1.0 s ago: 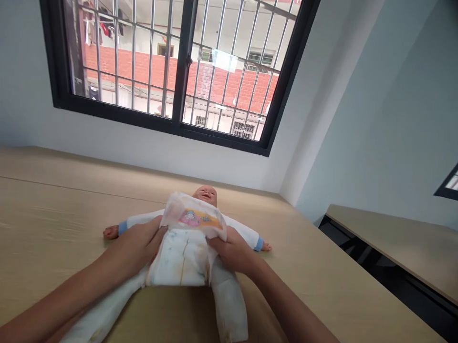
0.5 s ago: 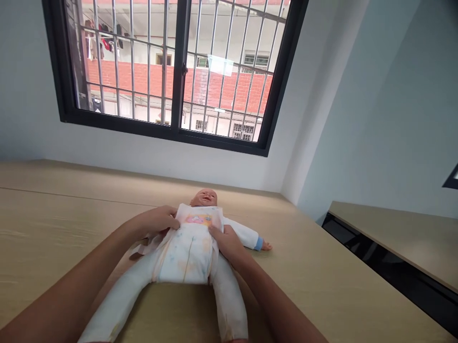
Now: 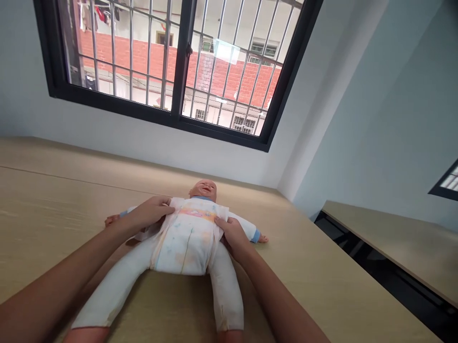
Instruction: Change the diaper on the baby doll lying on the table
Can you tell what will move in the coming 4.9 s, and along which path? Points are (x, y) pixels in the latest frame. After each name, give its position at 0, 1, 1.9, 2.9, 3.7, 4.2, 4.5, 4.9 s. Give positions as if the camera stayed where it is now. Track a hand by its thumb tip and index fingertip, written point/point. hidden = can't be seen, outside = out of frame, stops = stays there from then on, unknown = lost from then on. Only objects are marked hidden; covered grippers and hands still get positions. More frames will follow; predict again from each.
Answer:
white printed diaper: (188, 236) (185, 242) (185, 243) stops
left hand: (173, 211)/(173, 212) (208, 237)/(215, 231) (217, 222)/(230, 224) unknown
right hand: (214, 217)/(210, 220) (237, 237)/(236, 241) (224, 235)/(225, 238) (225, 236)/(227, 235) (226, 236)/(228, 237) (226, 233)/(225, 233) stops

